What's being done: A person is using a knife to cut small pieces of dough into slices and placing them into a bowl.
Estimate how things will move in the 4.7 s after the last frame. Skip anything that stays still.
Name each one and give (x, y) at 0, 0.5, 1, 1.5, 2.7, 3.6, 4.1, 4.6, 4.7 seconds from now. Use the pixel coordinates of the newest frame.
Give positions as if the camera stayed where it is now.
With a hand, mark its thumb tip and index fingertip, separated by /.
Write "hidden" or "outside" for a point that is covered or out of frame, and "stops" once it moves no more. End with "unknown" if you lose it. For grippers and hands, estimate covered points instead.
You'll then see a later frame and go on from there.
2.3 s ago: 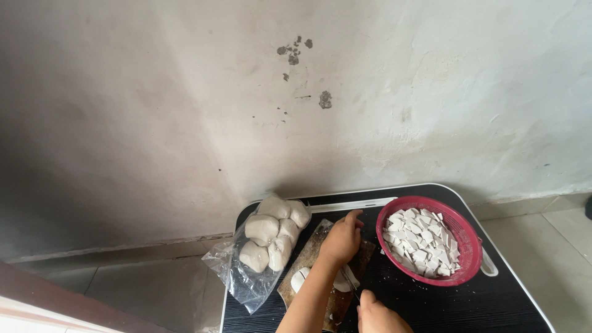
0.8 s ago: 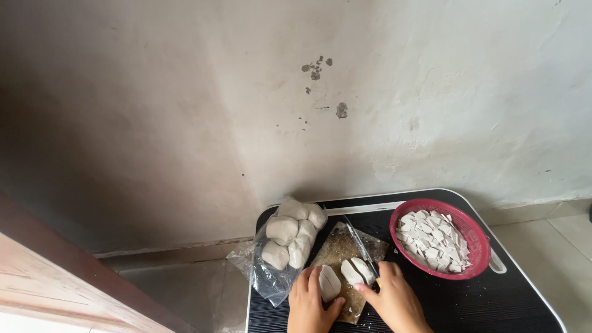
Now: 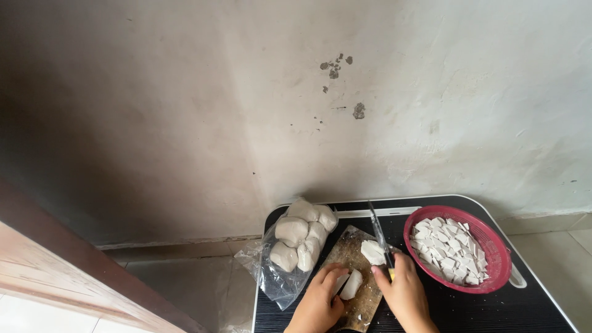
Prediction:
kitchen knife with yellow and black handle: (384, 245) (361, 257) (369, 266) (364, 291) (360, 291) (367, 280) (364, 286) stops
white dough wedge: (352, 284) (361, 274) (363, 254) stops
white dough slab: (339, 282) (341, 285) (344, 291) stops
left hand: (335, 300)/(347, 270) (341, 296)/(342, 269) (348, 298)/(347, 281) (349, 299)/(346, 287) (348, 300)/(346, 288) (351, 301)/(348, 280) stops
right hand: (373, 271)/(392, 256) (357, 290)/(368, 262) (377, 289)/(383, 279) (375, 314)/(379, 303) (369, 309)/(379, 312) (377, 301)/(379, 288) (374, 307)/(377, 295) stops

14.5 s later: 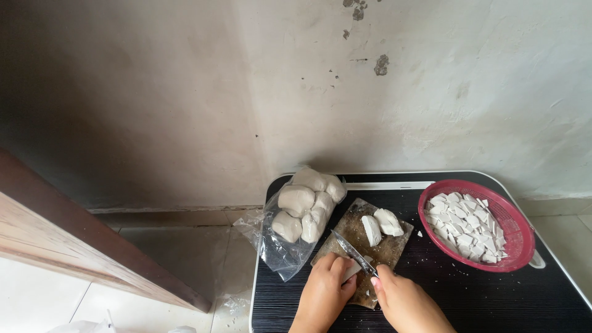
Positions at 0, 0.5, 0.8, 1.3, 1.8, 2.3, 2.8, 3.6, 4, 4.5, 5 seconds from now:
kitchen knife with yellow and black handle: (362, 261) (361, 260) (369, 266) (369, 262) (368, 263) (366, 264) (363, 261) (374, 255) (390, 252) stops
left hand: (354, 276)/(349, 264) (354, 277)/(348, 266) (356, 277)/(350, 266) (356, 278)/(352, 267) (355, 277)/(350, 264) (356, 276)/(350, 262) (356, 275)/(350, 262) (354, 277)/(351, 260) (361, 279)/(355, 257) (357, 278)/(351, 250) (359, 269)/(354, 250)
right hand: (374, 281)/(385, 288) (373, 282)/(383, 287) (380, 284)/(388, 290) (383, 286)/(386, 278) (381, 284)/(387, 288) (377, 283)/(388, 290) (374, 283)/(385, 288) (386, 275)/(382, 259) (401, 270)/(396, 253) (400, 273)/(397, 256) (405, 274)/(401, 254)

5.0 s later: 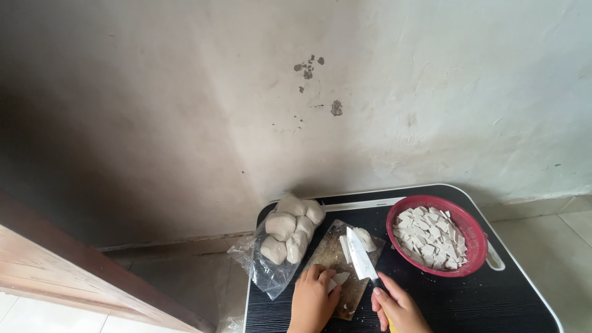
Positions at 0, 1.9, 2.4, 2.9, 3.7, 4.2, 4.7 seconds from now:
kitchen knife with yellow and black handle: (367, 270) hidden (368, 269) (366, 270) (365, 270) (348, 260) (344, 267)
left hand: (337, 289)/(332, 272) (425, 227)/(423, 223) (348, 256)/(345, 249) (342, 284)/(334, 271) (343, 276)/(342, 277) (416, 238)/(416, 235) (416, 226)/(412, 223)

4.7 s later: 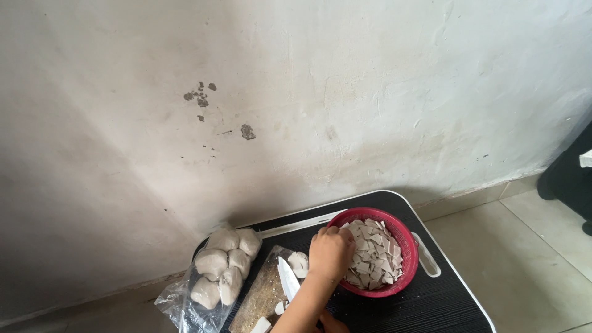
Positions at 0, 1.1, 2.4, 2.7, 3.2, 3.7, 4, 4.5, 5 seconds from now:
kitchen knife with yellow and black handle: (293, 293) (306, 300) (327, 303) (335, 305) (336, 300) (325, 298) stops
thin white dough slice: (279, 308) (279, 308) (279, 308) (279, 308) (279, 308) (279, 308) (291, 291) (311, 263) (330, 235)
left hand: (351, 244)/(347, 240) (272, 312)/(271, 308) (316, 265)/(320, 261) (352, 258)/(352, 254) (320, 259)/(319, 253) (277, 316)/(279, 307) (289, 323)/(287, 310) (279, 313)/(279, 313) (328, 237)/(330, 235)
right hand: (313, 319)/(317, 306) (313, 326)/(317, 303) (331, 328)/(317, 320) (348, 328)/(334, 322) (339, 327)/(326, 320) (325, 322)/(315, 314) (323, 322)/(313, 313) (322, 324)/(311, 318) (328, 321)/(316, 322)

